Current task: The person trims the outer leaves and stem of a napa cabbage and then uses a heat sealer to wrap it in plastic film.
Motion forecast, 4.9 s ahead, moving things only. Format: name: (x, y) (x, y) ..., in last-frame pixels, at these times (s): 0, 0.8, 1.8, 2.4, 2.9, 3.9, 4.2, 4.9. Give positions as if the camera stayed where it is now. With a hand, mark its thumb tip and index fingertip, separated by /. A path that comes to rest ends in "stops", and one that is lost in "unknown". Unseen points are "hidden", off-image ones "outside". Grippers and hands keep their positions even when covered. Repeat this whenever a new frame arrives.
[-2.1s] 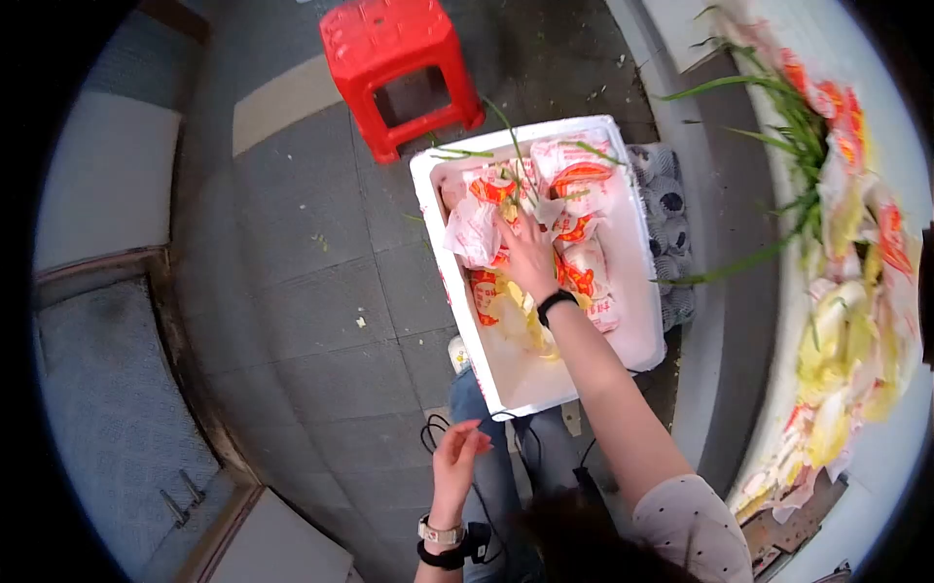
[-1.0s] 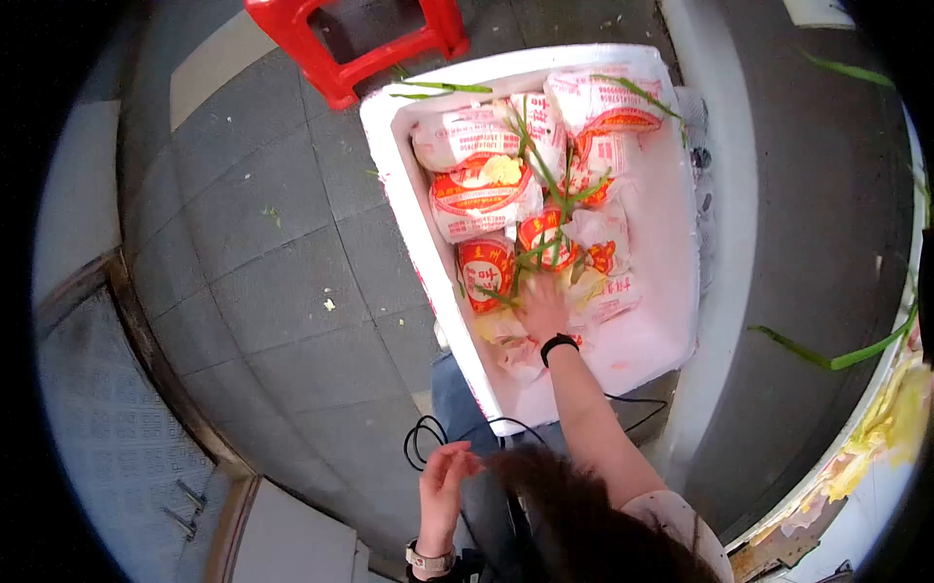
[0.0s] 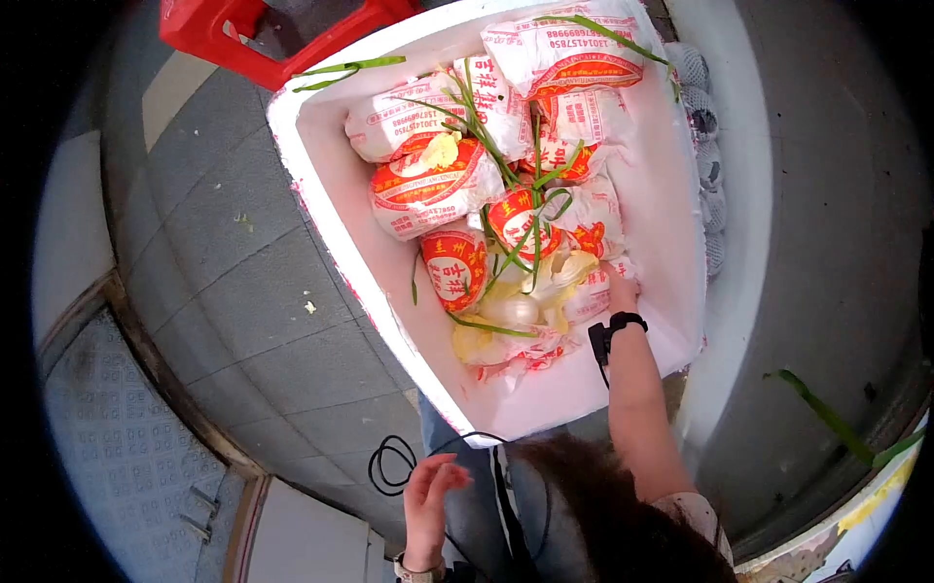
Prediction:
napa cabbage: (595, 293) (579, 298) (727, 554) hidden hidden hidden hidden hidden
white and red printed cabbage wrapper: (595, 293) (579, 298) (727, 554) hidden hidden hidden hidden hidden
left hand: (443, 468)/(452, 456) (481, 478)/(489, 468) unknown
right hand: (601, 261)/(634, 286) (583, 275)/(602, 260) (729, 513)/(785, 452) unknown

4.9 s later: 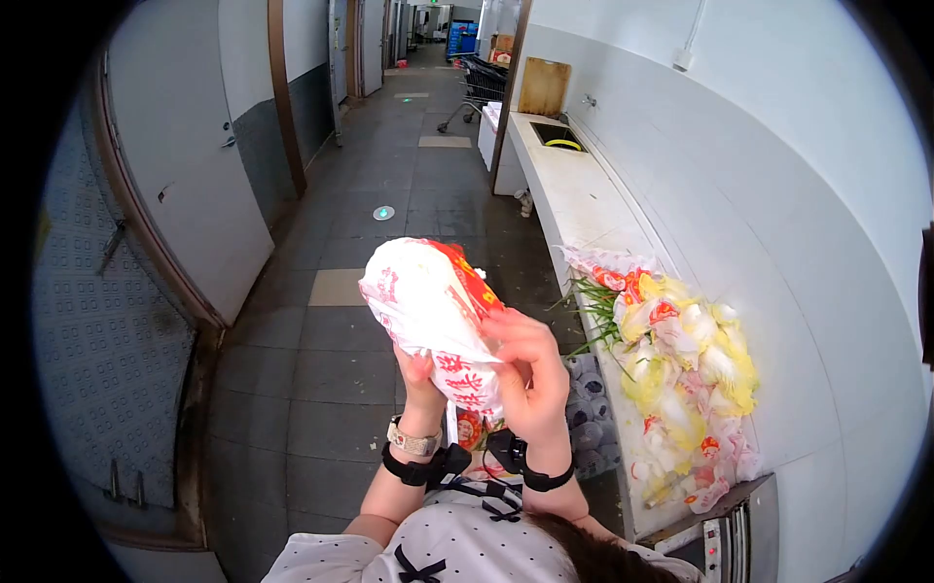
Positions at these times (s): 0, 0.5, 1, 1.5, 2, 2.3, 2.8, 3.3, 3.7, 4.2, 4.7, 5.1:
napa cabbage: (435, 321) (432, 311) hidden hidden hidden (459, 328) (519, 313) (536, 301) (520, 327) (464, 323) (389, 334) (345, 336)
white and red printed cabbage wrapper: (435, 321) (423, 318) (421, 342) (434, 337) (446, 333) (452, 330) (481, 314) (522, 306) (497, 306) (455, 322) (394, 335) (378, 346)
left hand: (414, 354)/(420, 296) (408, 369)/(435, 315) unknown
right hand: (489, 358)/(496, 353) (465, 401)/(462, 388) (522, 333)/(523, 318) (593, 305)/(581, 305) (576, 326)/(573, 318) (485, 409)/(512, 313) (580, 360)/(532, 324) (570, 365)/(554, 323) (586, 366)/(548, 329) (537, 337)/(499, 315) (463, 382)/(476, 356) (473, 384)/(483, 370)

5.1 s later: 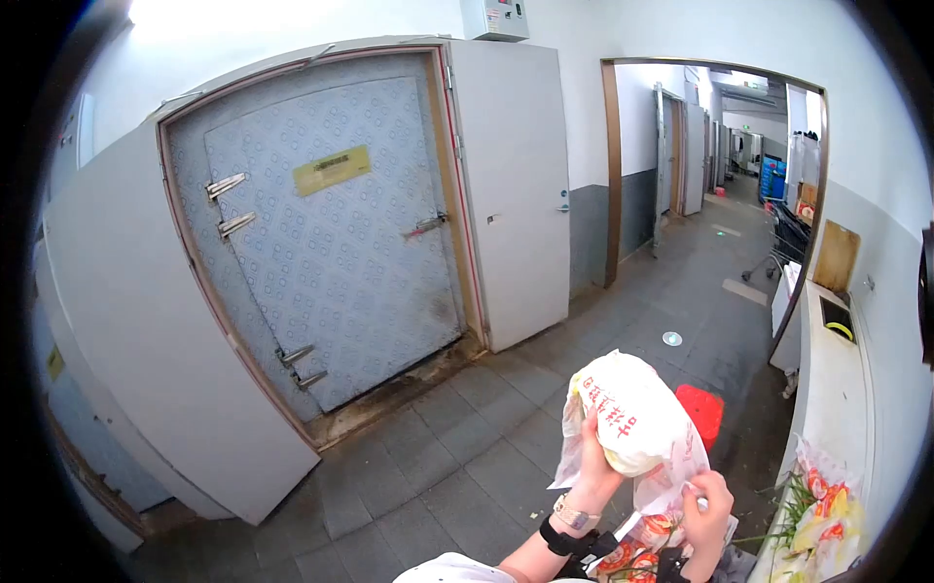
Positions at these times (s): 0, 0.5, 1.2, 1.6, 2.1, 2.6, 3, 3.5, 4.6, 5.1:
napa cabbage: (630, 412) (674, 434) (673, 439) (664, 439) (647, 434) (661, 438) (685, 448) (676, 443) hidden (645, 475)
white and red printed cabbage wrapper: (639, 434) (675, 448) (672, 441) (710, 389) (716, 478) (661, 561) (665, 563) (665, 563) outside outside
left hand: (597, 409)/(625, 400) (646, 425)/(668, 423) (645, 414)/(678, 416) (632, 403)/(677, 402) (621, 409)/(656, 402) (635, 403)/(673, 400) (664, 418)/(685, 415) (658, 412)/(678, 415) unknown
right hand: (686, 491)/(698, 485) (744, 474)/(771, 456) (716, 443)/(722, 431) (761, 367)/(761, 360) (766, 496)/(770, 491) (704, 543)/(716, 536) (730, 504)/(746, 476) (700, 544)/(716, 543) (594, 582)/outside outside

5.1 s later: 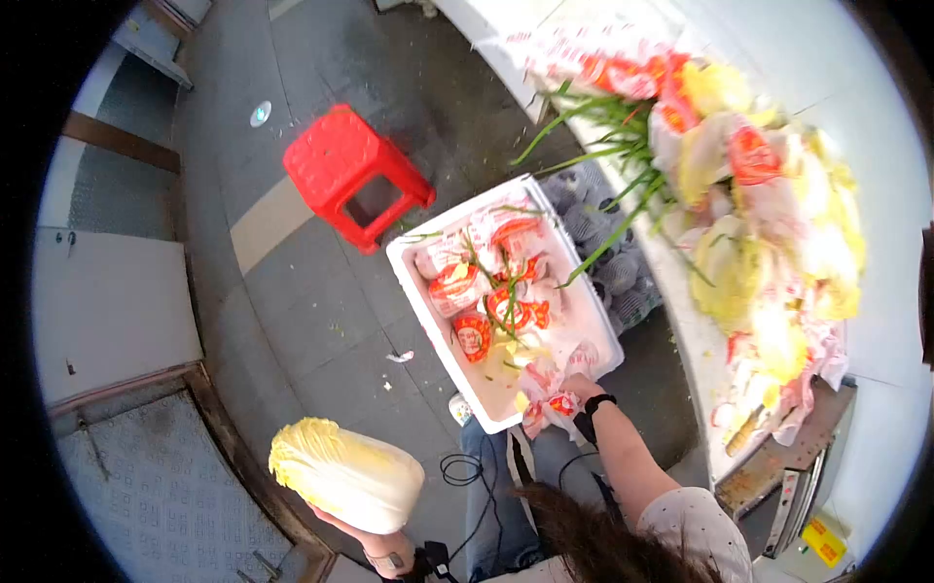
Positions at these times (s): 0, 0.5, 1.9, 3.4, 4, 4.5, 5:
napa cabbage: (347, 475) outside hidden hidden hidden outside hidden
white and red printed cabbage wrapper: (560, 385) (720, 364) (856, 181) stops
crumpled wrapper with loose cabbage leaves: (541, 402) (596, 330) (751, 182) stops
left hand: (300, 502)/(307, 452) outside/(223, 561) unknown
right hand: (557, 390)/(559, 384) (731, 391)/(717, 368) unknown

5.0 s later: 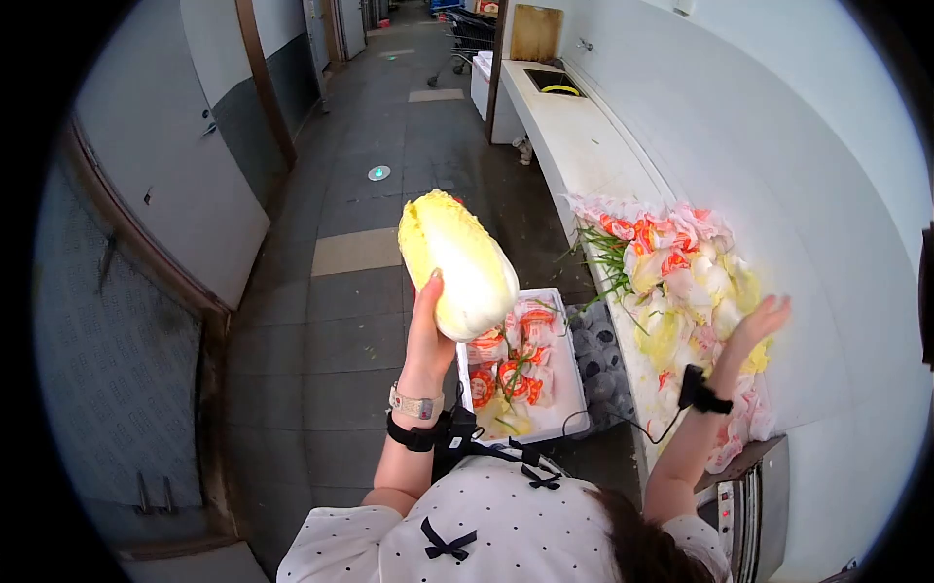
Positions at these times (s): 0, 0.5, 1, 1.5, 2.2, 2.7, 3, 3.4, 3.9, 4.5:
napa cabbage: (458, 265) (516, 283) (529, 316) (503, 336) (529, 300) (518, 301) (531, 327) (495, 289) (445, 271) (480, 222)
outer cabbage leaf: hidden hidden hidden hidden hidden hidden (569, 333) (606, 338) (572, 382) hidden
left hand: (434, 273)/(447, 254) (477, 294)/(471, 262) (462, 324)/(512, 304) (454, 348)/(507, 302) (463, 283)/(492, 280) (464, 314)/(503, 292) (478, 332)/(511, 307) (451, 302)/(484, 280) (430, 279)/(440, 266) (441, 232)/(479, 215)
right hand: (761, 293)/(772, 292) (537, 338)/(555, 273) (585, 330)/(532, 310) (586, 330)/(585, 302) (547, 322)/(563, 280) (571, 319)/(593, 254) (584, 263)/(564, 221) (675, 325)/(677, 324) (628, 402)/(629, 401) (752, 309)/(752, 307)

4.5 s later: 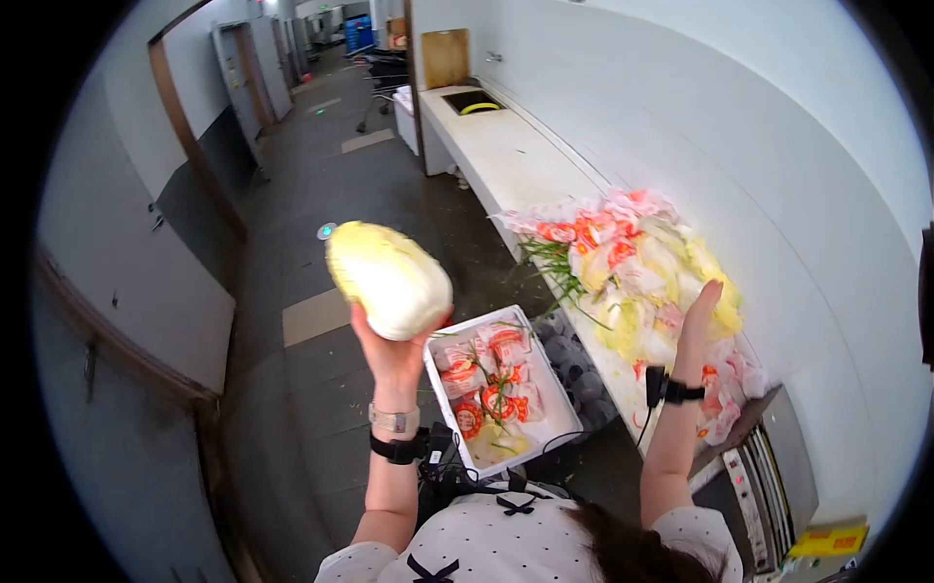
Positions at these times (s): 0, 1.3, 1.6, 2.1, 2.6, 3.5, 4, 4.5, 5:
napa cabbage: (388, 280) (479, 324) (478, 327) (427, 301) (391, 310) (430, 317) (399, 330) (413, 344) (433, 362)
outer cabbage leaf: hidden hidden (511, 322) (535, 408) (593, 415) hidden hidden hidden hidden
left hand: (352, 301)/(389, 271) (421, 356)/(460, 312) (432, 357)/(461, 315) (384, 317)/(429, 294) (391, 323)/(373, 313) (387, 335)/(425, 311) (356, 345)/(406, 312) (360, 357)/(404, 321) (401, 395)/(419, 331)
right hand: (700, 281)/(703, 277) (517, 251)/(503, 218) (497, 242)/(485, 237) (623, 428)/(606, 417) (636, 399)/(632, 394) (460, 384)/(445, 362) (520, 418)/(509, 413) (550, 335)/(554, 296) (482, 367)/(482, 294)

